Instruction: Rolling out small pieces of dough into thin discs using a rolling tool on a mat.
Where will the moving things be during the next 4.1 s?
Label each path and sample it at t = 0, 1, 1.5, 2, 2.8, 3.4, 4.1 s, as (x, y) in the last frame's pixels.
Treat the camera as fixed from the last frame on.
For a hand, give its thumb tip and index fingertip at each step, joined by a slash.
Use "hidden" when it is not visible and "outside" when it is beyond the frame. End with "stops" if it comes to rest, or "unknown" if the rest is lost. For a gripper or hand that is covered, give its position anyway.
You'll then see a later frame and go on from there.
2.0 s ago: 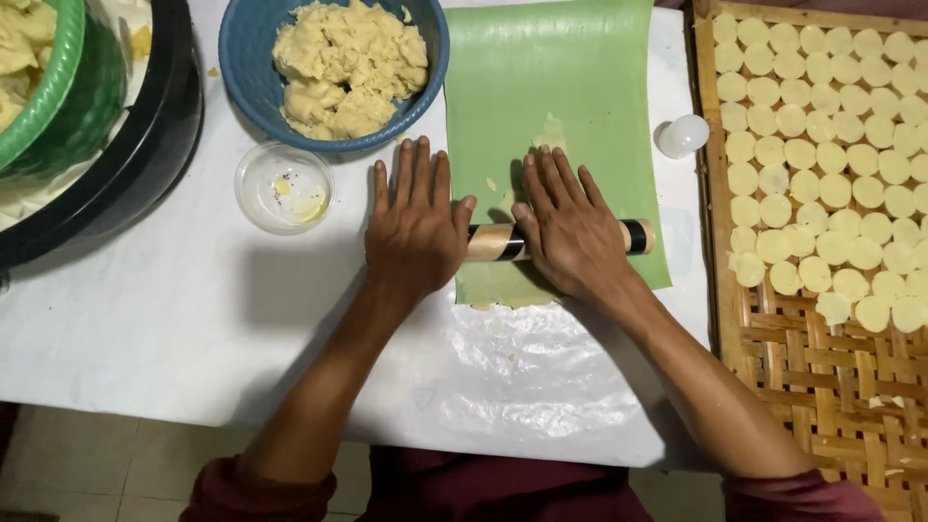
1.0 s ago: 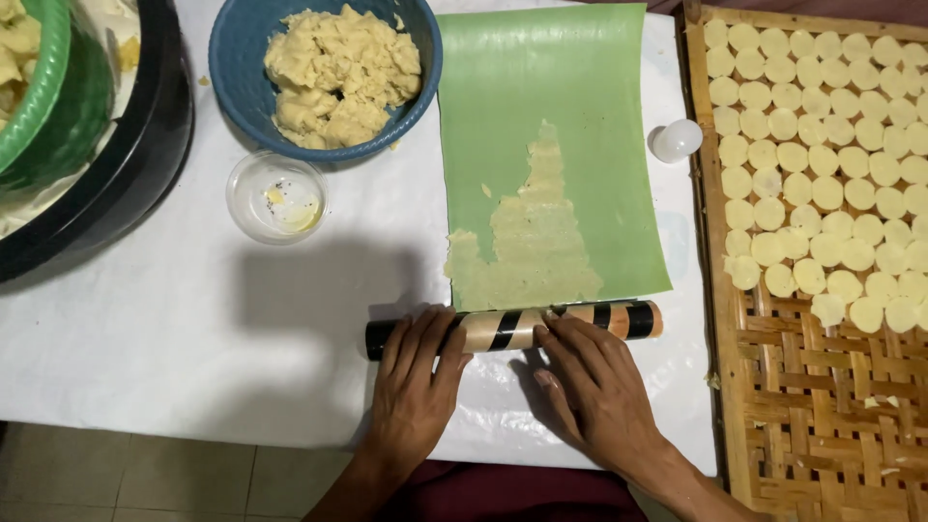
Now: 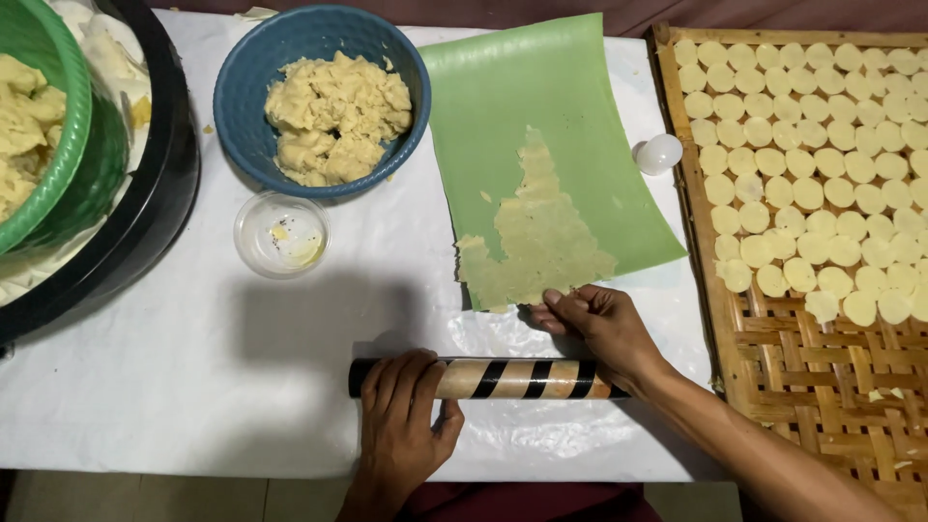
black-striped wooden rolling pin: (496, 378) (494, 379) (494, 374) (491, 372) (480, 334) (498, 293) (504, 321)
left hand: (443, 393)/(442, 367) (444, 393)/(439, 363) (444, 390)/(439, 361) (444, 387)/(440, 358) (463, 350)/(449, 312) (482, 318)/(462, 274) (486, 366)/(465, 313)
right hand: (551, 296)/(543, 309) (523, 303)/(516, 316) (503, 307)/(491, 286) (500, 293)/(501, 292) (499, 291)/(500, 300) (517, 259)/(523, 241) (529, 325)/(535, 261)

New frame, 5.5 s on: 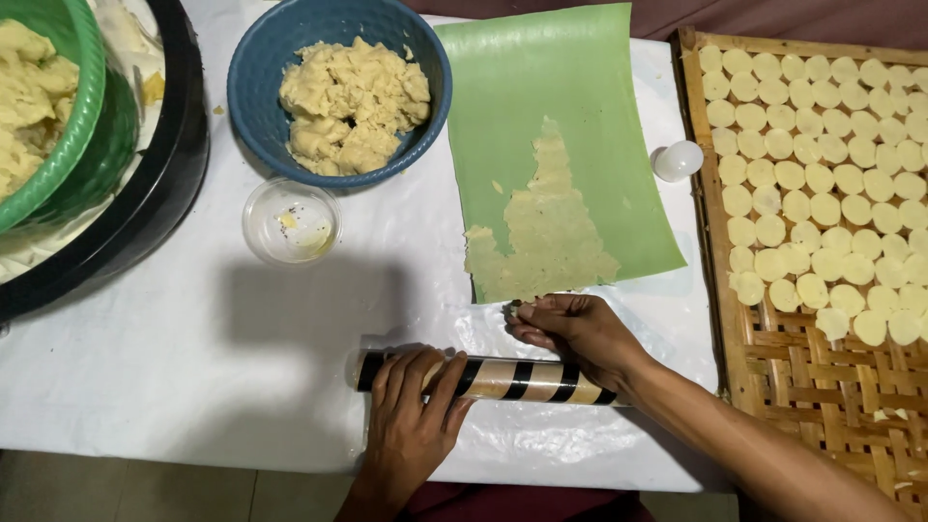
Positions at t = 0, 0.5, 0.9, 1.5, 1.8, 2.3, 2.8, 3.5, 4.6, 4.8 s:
black-striped wooden rolling pin: (497, 378) (500, 378) (500, 375) (496, 375) (500, 371) (500, 363) (486, 285) (494, 308) (488, 348) (489, 347)
left hand: (470, 390)/(462, 354) (469, 390)/(462, 354) (469, 387)/(459, 351) (471, 384)/(460, 349) (474, 382)/(459, 346) (476, 379)/(464, 341) (466, 312)/(444, 275) (475, 355)/(459, 297) (452, 370)/(452, 335) (451, 368)/(450, 334)
right hand: (525, 312)/(516, 312) (520, 328)/(514, 330) (485, 295)/(483, 278) (471, 300)/(478, 300) (477, 280)/(480, 274) (474, 286)/(485, 287) (503, 252)/(526, 246) (524, 323)/(532, 259) (503, 173)/(499, 146) (412, 99)/(423, 102)

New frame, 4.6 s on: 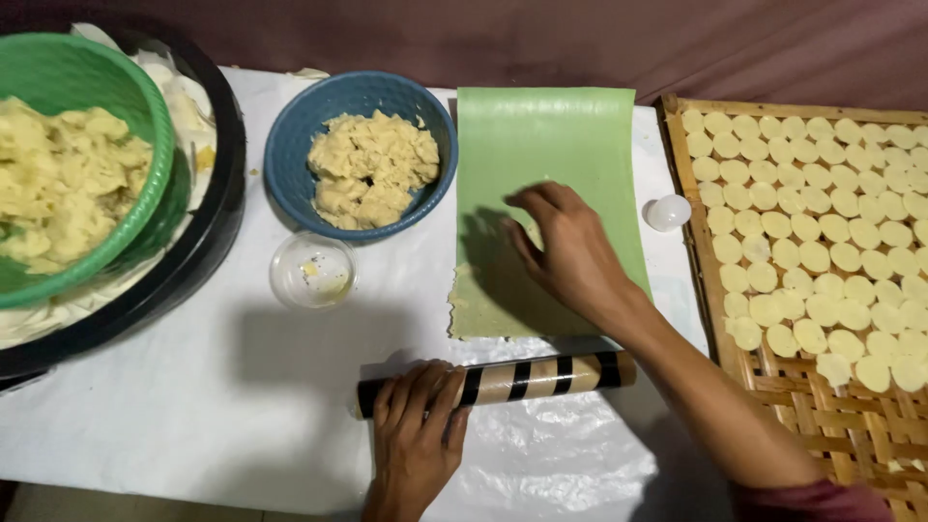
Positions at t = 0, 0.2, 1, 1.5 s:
right hand: (509, 221)/(505, 197) (429, 157)/(438, 159) (435, 159)/(435, 168) (429, 155)/(432, 142)

